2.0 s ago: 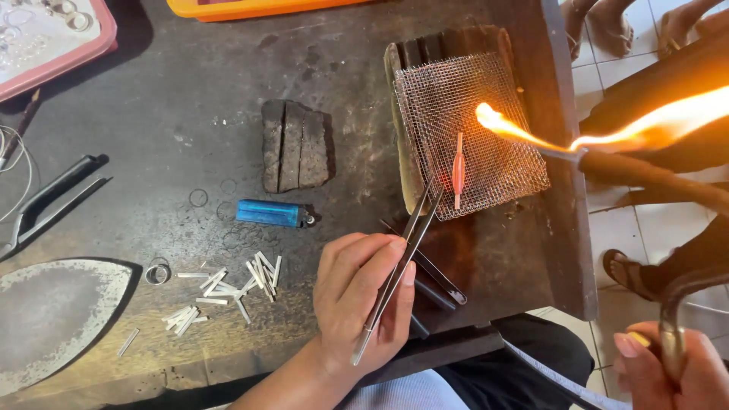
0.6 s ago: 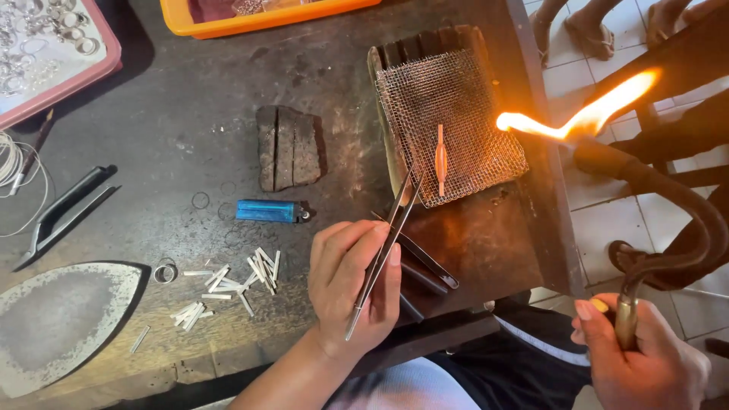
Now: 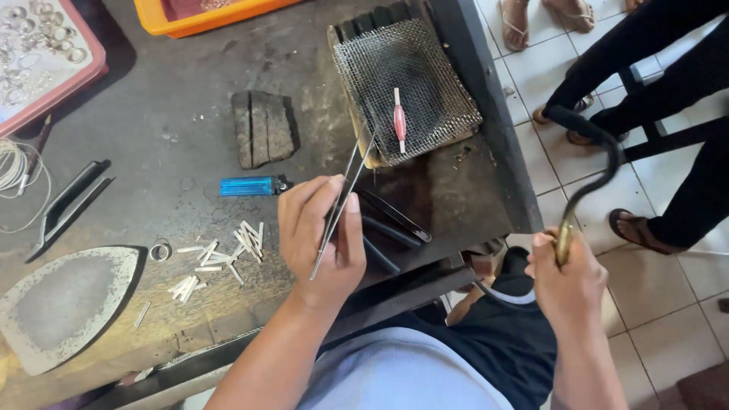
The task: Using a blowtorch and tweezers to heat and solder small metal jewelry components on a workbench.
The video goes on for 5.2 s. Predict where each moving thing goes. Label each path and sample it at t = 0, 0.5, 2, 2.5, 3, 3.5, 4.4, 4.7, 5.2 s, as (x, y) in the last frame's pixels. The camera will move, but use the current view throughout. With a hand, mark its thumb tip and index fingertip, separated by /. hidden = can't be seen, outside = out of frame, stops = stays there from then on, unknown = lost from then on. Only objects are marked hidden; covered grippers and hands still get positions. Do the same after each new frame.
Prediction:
blowtorch with curved neck: (599, 182) (550, 164) hidden hidden hidden hidden hidden hidden hidden
long steel tweezers: (341, 205) (333, 208) (266, 287) (272, 321) (340, 348) (531, 279) (487, 204) (509, 191) (505, 179)
silver strip with oval middle: (400, 121) (400, 121) (400, 121) (400, 121) (400, 121) (400, 121) (410, 123) (420, 133) (420, 133)
left hand: (351, 196)/(340, 182) (346, 199)/(334, 188) (281, 279)/(268, 273) (282, 313)/(273, 304) (350, 351)/(346, 339) (324, 355)/(324, 342) (302, 341)/(306, 333) stops
right hand: (543, 237)/(542, 241) (512, 234)/(498, 244) (453, 335)/(446, 313) (509, 359)/(496, 325) (432, 376)/(438, 353) (475, 258)/(488, 247) (457, 184)/(476, 178) (491, 174)/(494, 176) (489, 162)/(486, 167)

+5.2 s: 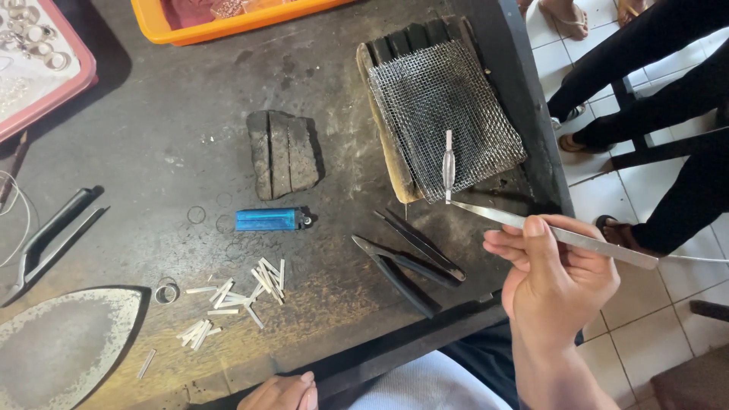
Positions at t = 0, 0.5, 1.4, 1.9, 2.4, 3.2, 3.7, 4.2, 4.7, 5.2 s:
long steel tweezers: (551, 232) (526, 227) (498, 224) (497, 225) (494, 226) (492, 229) (491, 230) (490, 226) (488, 225) (498, 239)
silver strip with oval middle: (448, 167) (430, 169) (406, 170) (401, 172) (399, 175) (394, 177) (392, 179) (390, 179) (393, 184) (385, 187)
right hand: (535, 213)/(528, 216) (528, 226)/(517, 221) (501, 220)/(493, 218) (498, 221)/(489, 219) (496, 226)/(489, 220) (492, 227)/(484, 224) (491, 227)/(482, 223) (491, 224)/(482, 223) (491, 222)/(481, 220) (495, 232)/(483, 226)

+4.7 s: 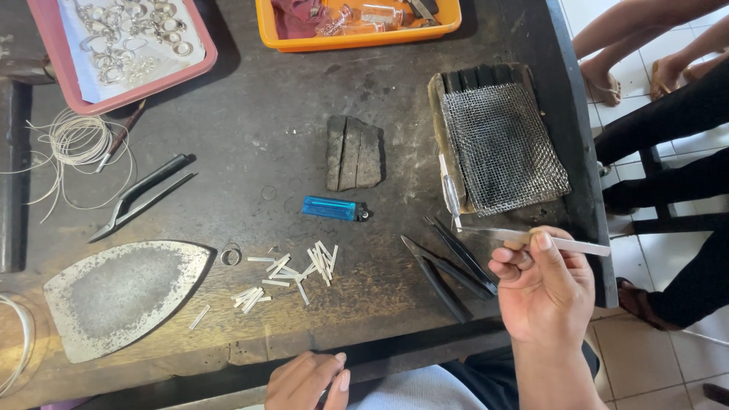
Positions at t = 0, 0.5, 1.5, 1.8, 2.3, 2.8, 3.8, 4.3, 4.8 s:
long steel tweezers: (536, 239) (547, 251) (548, 256) (547, 257) (533, 254) (473, 241) (461, 356) (436, 364) (452, 321)
silver strip with oval middle: (450, 194) (446, 193) (444, 193) (442, 193) (433, 199) (401, 208) (370, 304) (362, 319) (362, 320)
left hand: (346, 365)/(347, 361) (347, 364)/(349, 362) (348, 364)/(349, 360) (348, 363)/(350, 361) (338, 375)/(338, 367) (319, 409)/(324, 392) outside/(142, 400) (131, 409)/(149, 393) (133, 401)/(148, 384)
right hand: (539, 237)/(530, 235) (545, 244)/(534, 238) (541, 248)/(534, 242) (539, 248)/(533, 242) (535, 253)/(532, 245) (494, 245)/(482, 237) (455, 344)/(450, 346) (430, 355)/(428, 354) (445, 315)/(439, 312)

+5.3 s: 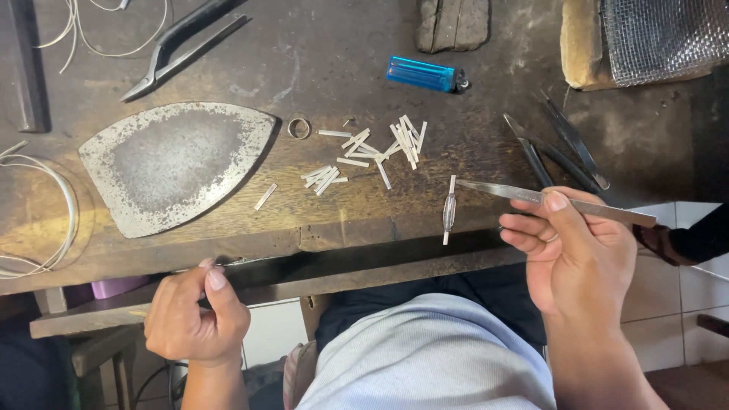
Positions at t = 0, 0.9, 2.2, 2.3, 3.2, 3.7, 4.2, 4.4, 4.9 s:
long steel tweezers: (555, 200) (514, 111) (517, 108) (542, 107) (582, 225) (555, 207) (546, 203) (546, 203) (550, 212)
silver strip with oval middle: (449, 211) (401, 145) (408, 160) (424, 179) (449, 195) (446, 191) (443, 190) (443, 191) (441, 197)
right hand: (550, 191)/(540, 194) (520, 102)/(512, 108) (519, 103)/(511, 106) (534, 114)/(531, 153) (579, 219)/(568, 215) (554, 201)/(543, 198) (544, 198)/(536, 193) (545, 197)/(533, 195) (547, 208)/(539, 202)

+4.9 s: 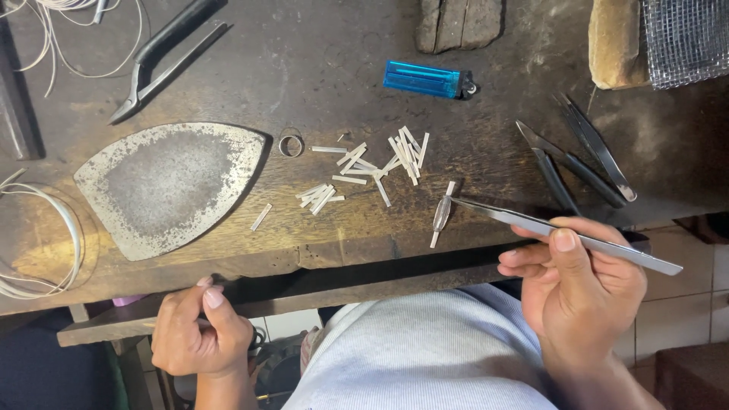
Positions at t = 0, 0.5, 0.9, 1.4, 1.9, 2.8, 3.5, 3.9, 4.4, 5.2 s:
long steel tweezers: (563, 235) (567, 235) (569, 235) (568, 233) (571, 238) (563, 239) (540, 261) (541, 258) (545, 191) (542, 160)
silver strip with oval middle: (442, 214) (444, 213) (445, 213) (444, 213) (445, 214) (443, 217) (443, 217) (443, 214) (406, 235) (404, 228)
right hand: (559, 230)/(552, 221) (562, 231)/(554, 222) (564, 230)/(555, 223) (564, 228)/(550, 228) (564, 233)/(555, 227) (551, 229)/(543, 228) (540, 261)/(520, 289) (533, 255)/(521, 253) (502, 201)/(496, 209) (514, 173)/(501, 177)

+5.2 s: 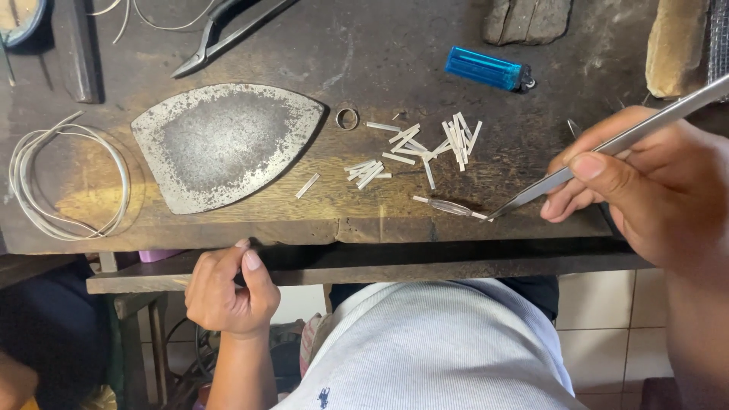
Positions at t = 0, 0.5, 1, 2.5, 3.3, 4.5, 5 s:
long steel tweezers: (606, 150) (613, 140) (607, 140) (459, 162) (464, 162) (450, 156) (454, 157)
silver strip with oval middle: (451, 208) (454, 207) (444, 197) (318, 180) (317, 177) (322, 178) (323, 180)
left hand: (245, 255)/(249, 243) (243, 256)/(248, 249) (242, 255)/(247, 248) (228, 260)/(233, 251) stops
right hand: (577, 160)/(559, 165) (588, 157)/(575, 151) (582, 154)/(568, 155) (436, 164)/(432, 157) (438, 166)/(443, 154) (439, 150)/(444, 216) (441, 156)/(438, 162)

